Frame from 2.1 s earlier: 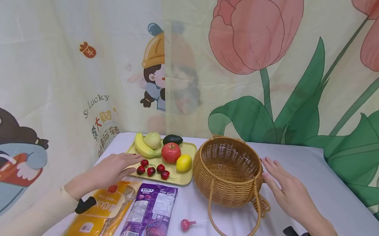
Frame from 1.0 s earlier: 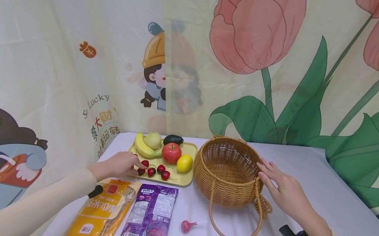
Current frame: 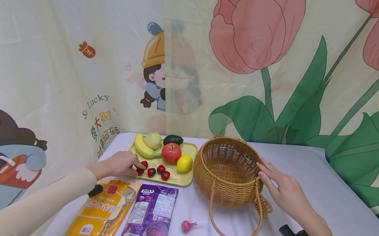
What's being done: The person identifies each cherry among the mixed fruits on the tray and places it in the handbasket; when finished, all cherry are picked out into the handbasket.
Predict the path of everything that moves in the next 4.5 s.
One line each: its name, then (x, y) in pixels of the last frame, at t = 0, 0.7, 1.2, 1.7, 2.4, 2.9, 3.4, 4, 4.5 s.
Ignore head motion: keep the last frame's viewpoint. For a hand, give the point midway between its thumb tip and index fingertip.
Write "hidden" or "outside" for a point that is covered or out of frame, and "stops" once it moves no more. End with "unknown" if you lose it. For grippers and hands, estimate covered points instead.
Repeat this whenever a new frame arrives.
red cherry: (140, 171) (149, 144) (194, 133) (230, 147) (242, 165) (239, 168) (232, 178) stops
left hand: (141, 173) (149, 147) (194, 134) (231, 149) (241, 168) (240, 170) (240, 171) (246, 164) (207, 120)

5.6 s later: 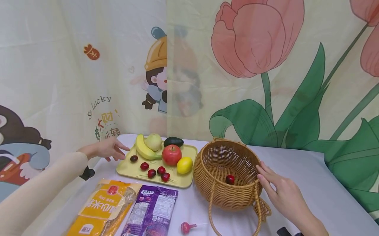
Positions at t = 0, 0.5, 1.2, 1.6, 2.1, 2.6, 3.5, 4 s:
dark red cherry: (134, 158) (135, 158) (135, 158) (132, 157) (126, 133) (164, 119) (235, 157) (236, 169)
left hand: (126, 156) (135, 161) (134, 161) (132, 159) (126, 135) (164, 119) (235, 159) (237, 171)

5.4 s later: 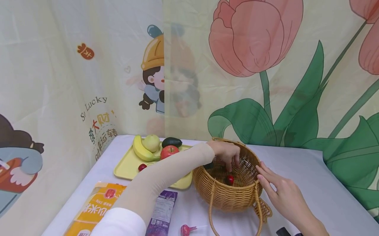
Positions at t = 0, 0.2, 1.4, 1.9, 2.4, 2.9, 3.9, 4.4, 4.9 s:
red cherry: (142, 167) (142, 167) (142, 167) (142, 167) (142, 169) (142, 170) (142, 150) (169, 129) (210, 142)
left hand: (235, 171) (236, 173) (179, 140) (139, 163) (142, 172) (143, 174) (142, 152) (170, 130) (211, 142)

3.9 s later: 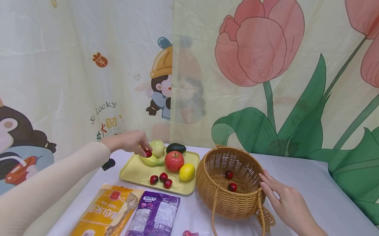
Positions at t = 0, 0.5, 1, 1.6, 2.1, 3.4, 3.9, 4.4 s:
red cherry: (148, 153) (175, 134) (214, 147) (242, 173) (240, 178) (233, 180) stops
left hand: (148, 155) (175, 135) (215, 147) (242, 174) (242, 180) (243, 177) (238, 157) (193, 140)

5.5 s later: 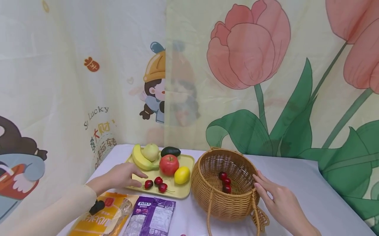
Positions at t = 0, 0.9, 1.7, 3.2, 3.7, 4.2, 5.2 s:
red cherry: (149, 184) (149, 184) (147, 184) (216, 157) (233, 171) (235, 180) (235, 188)
left hand: (144, 184) (149, 187) (147, 186) (217, 158) (234, 172) (236, 182) (235, 182)

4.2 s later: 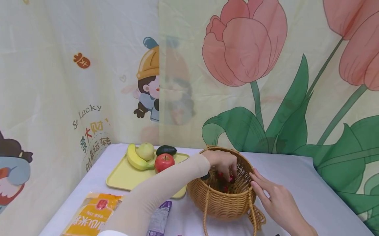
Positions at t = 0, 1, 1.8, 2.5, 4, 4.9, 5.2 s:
red cherry: (232, 179) (232, 187) stops
red cherry: (154, 181) (154, 181) (154, 181) (154, 181) (155, 181) (145, 178) (135, 168)
left hand: (233, 181) (232, 181) (233, 161) (161, 152) (155, 184) (145, 180) (136, 170)

